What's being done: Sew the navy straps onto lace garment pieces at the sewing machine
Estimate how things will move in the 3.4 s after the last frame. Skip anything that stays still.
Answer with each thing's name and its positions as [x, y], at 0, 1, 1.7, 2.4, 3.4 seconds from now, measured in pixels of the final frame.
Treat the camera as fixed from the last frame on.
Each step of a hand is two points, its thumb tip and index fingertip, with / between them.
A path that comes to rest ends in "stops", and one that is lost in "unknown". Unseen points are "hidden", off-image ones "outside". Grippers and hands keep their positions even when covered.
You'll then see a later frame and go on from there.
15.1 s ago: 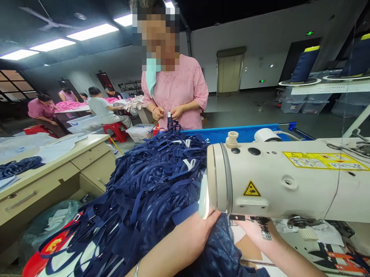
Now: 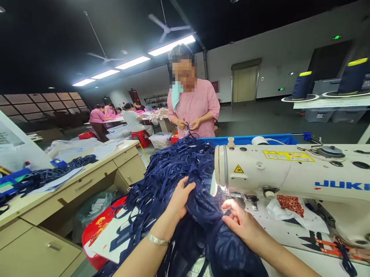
navy lace garment piece: [217, 227] [225, 222] [229, 226] [226, 223] [226, 225]
left hand: [196, 184]/[196, 181] [224, 181]/[224, 171] [222, 209]/[232, 201] [219, 205]/[233, 201] [222, 202]/[233, 201]
right hand: [224, 219]/[221, 215] [244, 211]/[227, 201] [242, 203]/[235, 202] [243, 202]/[232, 202] [246, 208]/[234, 202]

